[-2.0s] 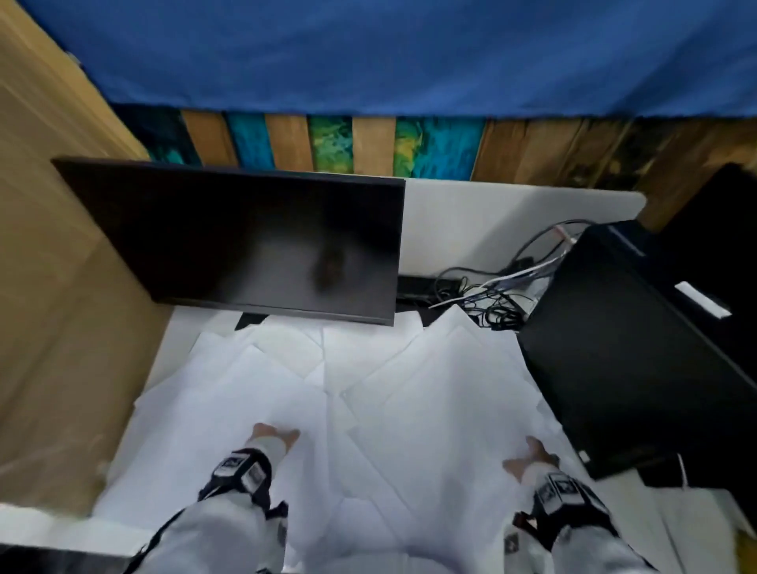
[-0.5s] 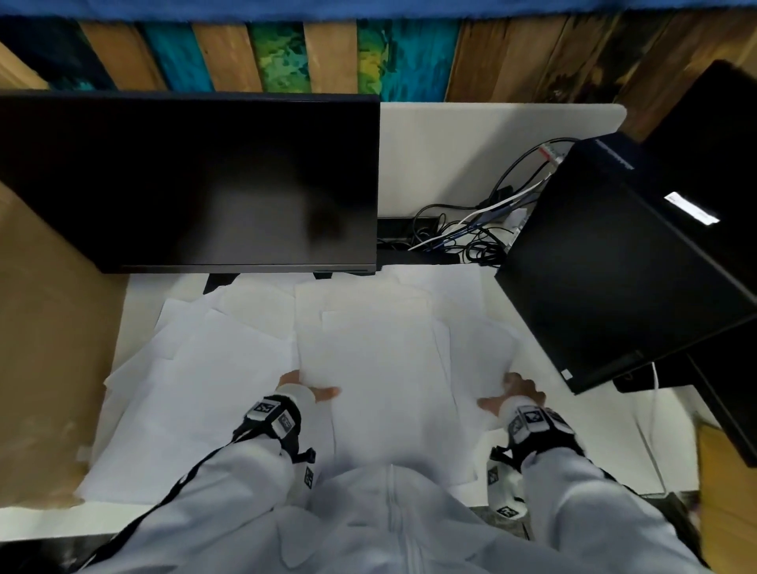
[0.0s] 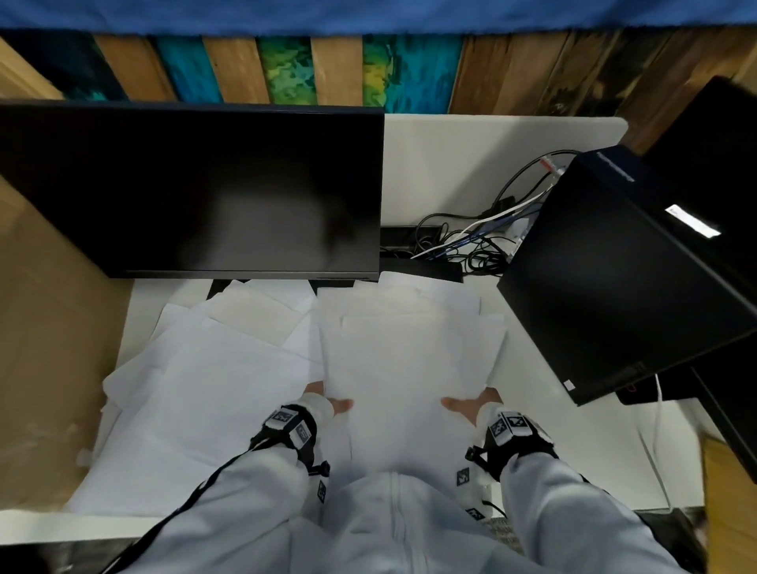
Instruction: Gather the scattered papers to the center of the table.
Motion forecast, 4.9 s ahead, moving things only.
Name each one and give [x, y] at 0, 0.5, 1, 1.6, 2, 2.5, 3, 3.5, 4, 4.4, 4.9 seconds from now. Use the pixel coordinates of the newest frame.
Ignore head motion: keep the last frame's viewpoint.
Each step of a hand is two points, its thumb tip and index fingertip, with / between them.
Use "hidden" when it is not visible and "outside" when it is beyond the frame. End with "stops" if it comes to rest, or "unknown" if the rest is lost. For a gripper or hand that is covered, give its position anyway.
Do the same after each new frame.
white paper sheets: [319, 391] [326, 391] [331, 395] [347, 386] [361, 378] [360, 385] [365, 372] [342, 396] [333, 390] [340, 401] [417, 411]
left hand: [354, 400]/[327, 388] [228, 440]/[188, 435] [236, 410]/[203, 424] [204, 426]/[184, 430] [217, 422]/[198, 419] [280, 409]/[235, 415] [235, 424]/[210, 414] [231, 378]/[235, 383] [270, 425]/[237, 407] [269, 447]/[251, 433] [357, 427]/[329, 403]
right hand: [439, 397]/[474, 396] [477, 405]/[500, 401] [473, 417]/[480, 415] [489, 392]/[508, 390] [501, 385]/[519, 384] [450, 401]/[477, 400] [458, 390]/[479, 401] [428, 409]/[450, 393] [387, 406]/[418, 390] [387, 424]/[430, 407] [460, 449]/[493, 457]

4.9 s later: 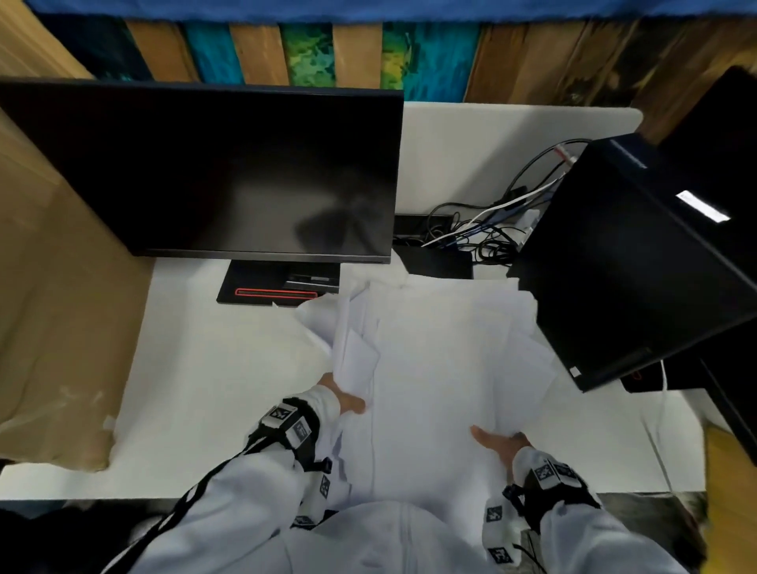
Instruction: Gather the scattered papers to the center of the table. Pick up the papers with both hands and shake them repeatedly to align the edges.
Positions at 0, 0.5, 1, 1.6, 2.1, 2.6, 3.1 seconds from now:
white paper sheets: [426, 391] [510, 239] [460, 229] [456, 268] [453, 240] [470, 247] [465, 242]
left hand: [368, 403]/[341, 380] [419, 313]/[399, 264] [409, 276]/[375, 253] [384, 240]/[373, 225] [373, 232]/[371, 216] [377, 225]/[381, 212] [362, 185]/[370, 186]
right hand: [467, 427]/[498, 438] [544, 344]/[536, 350] [507, 272]/[531, 274] [503, 268]/[518, 249] [520, 235]/[540, 225] [527, 260]/[536, 257] [525, 250]/[535, 245]

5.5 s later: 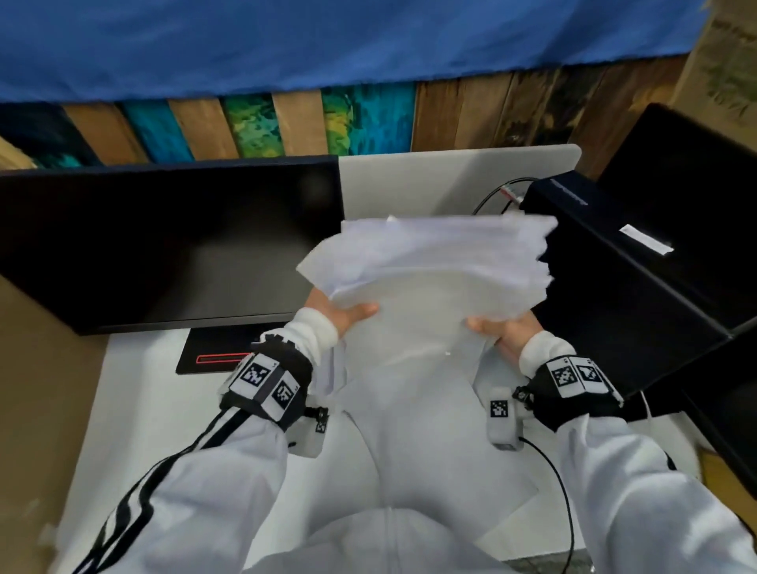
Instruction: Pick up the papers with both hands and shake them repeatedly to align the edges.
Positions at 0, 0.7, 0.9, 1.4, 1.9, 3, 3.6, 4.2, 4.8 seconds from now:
white paper sheets: [426, 325] [425, 310] [418, 305] [429, 277] [415, 332] [417, 324] [421, 312] [406, 309] [428, 298]
left hand: [369, 308]/[340, 290] [365, 306]/[325, 307] [371, 313]/[346, 305] [396, 279]/[353, 266] [365, 334]/[354, 311] [372, 300]/[352, 270] [383, 247]/[361, 253] [378, 241]/[370, 236] [396, 234]/[386, 240]
right hand: [458, 317]/[464, 313] [485, 340]/[494, 329] [461, 310]/[478, 306] [463, 287]/[477, 277] [454, 332]/[469, 310] [457, 317]/[473, 298] [453, 299]/[471, 268] [464, 267]/[450, 246] [481, 253]/[483, 256]

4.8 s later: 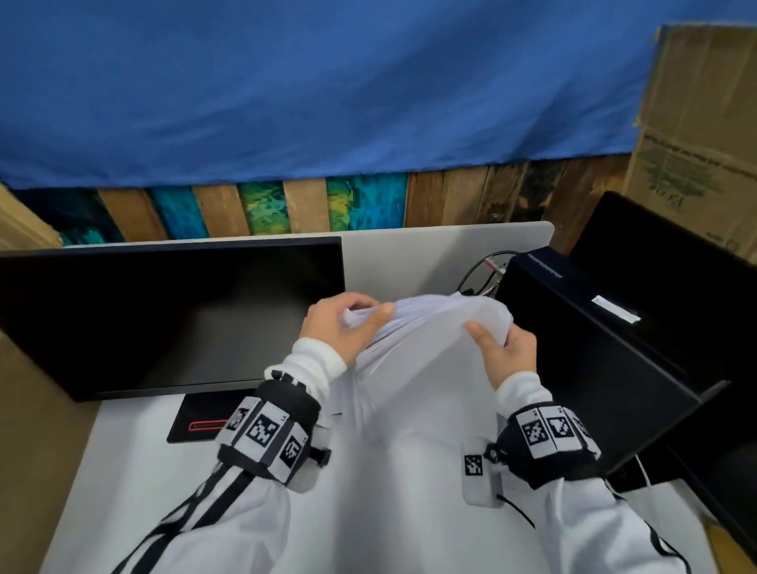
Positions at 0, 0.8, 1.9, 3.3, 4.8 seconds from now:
white paper sheets: [423, 365] [402, 378] [405, 365] [394, 390] [427, 384]
left hand: [394, 307]/[384, 311] [365, 314]/[364, 300] [310, 408]/[292, 390] [416, 355]/[407, 350] [327, 393]/[335, 390]
right hand: [471, 322]/[472, 324] [448, 347]/[453, 340] [462, 386]/[476, 376] [457, 381]/[453, 382] [472, 356]/[493, 354]

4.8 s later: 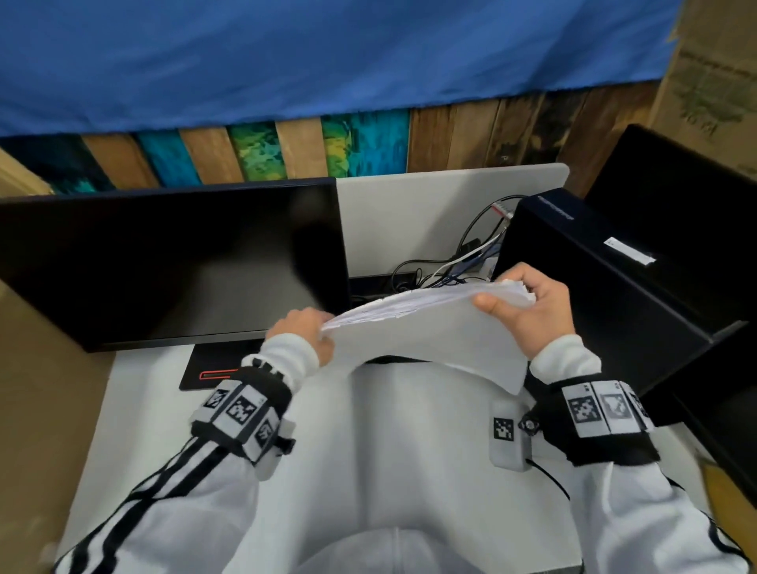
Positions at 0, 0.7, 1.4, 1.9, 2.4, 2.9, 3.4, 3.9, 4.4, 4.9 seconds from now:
white paper sheets: [426, 329] [381, 385] [375, 349] [389, 359] [389, 348] [394, 355] [375, 308] [389, 367] [400, 383] [386, 339]
left hand: [326, 340]/[335, 338] [283, 364]/[306, 353] [314, 307]/[301, 287] [355, 359]/[339, 326] [339, 323]/[341, 333] [326, 362]/[314, 358] [292, 313]/[267, 303] [318, 390]/[310, 367] [359, 347]/[353, 333] [330, 332]/[319, 310]
right hand: [472, 300]/[495, 296] [448, 363]/[461, 310] [436, 348]/[457, 349] [423, 361]/[433, 334] [428, 321]/[435, 293] [460, 301]/[467, 313] [454, 290]/[459, 278] [456, 376]/[466, 369] [416, 359]/[425, 357] [425, 337]/[438, 323]

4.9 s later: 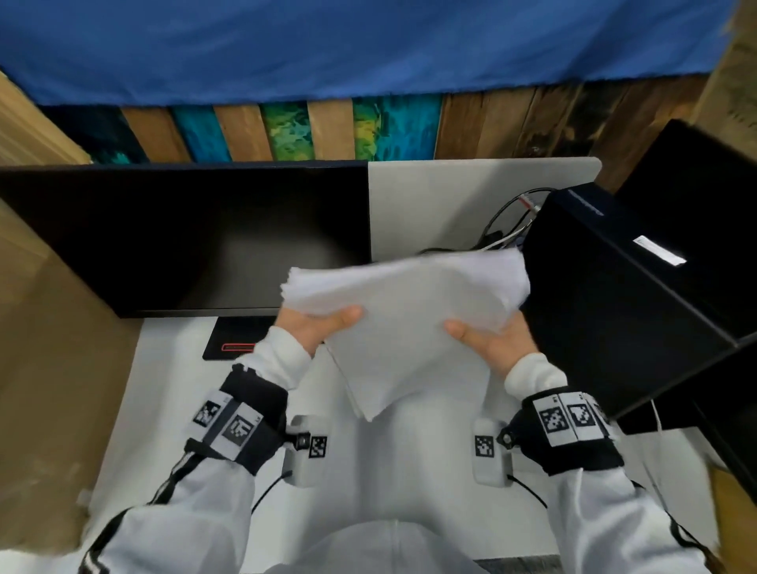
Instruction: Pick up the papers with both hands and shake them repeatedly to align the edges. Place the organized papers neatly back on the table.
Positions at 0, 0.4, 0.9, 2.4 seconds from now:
white paper sheets: [408, 322] [416, 325] [428, 347] [453, 316]
left hand: [354, 311]/[345, 289] [368, 313]/[358, 295] [364, 335]/[387, 291] [383, 338]/[386, 324]
right hand: [446, 322]/[459, 310] [453, 308]/[469, 291] [466, 331]/[473, 310] [525, 257]/[524, 254]

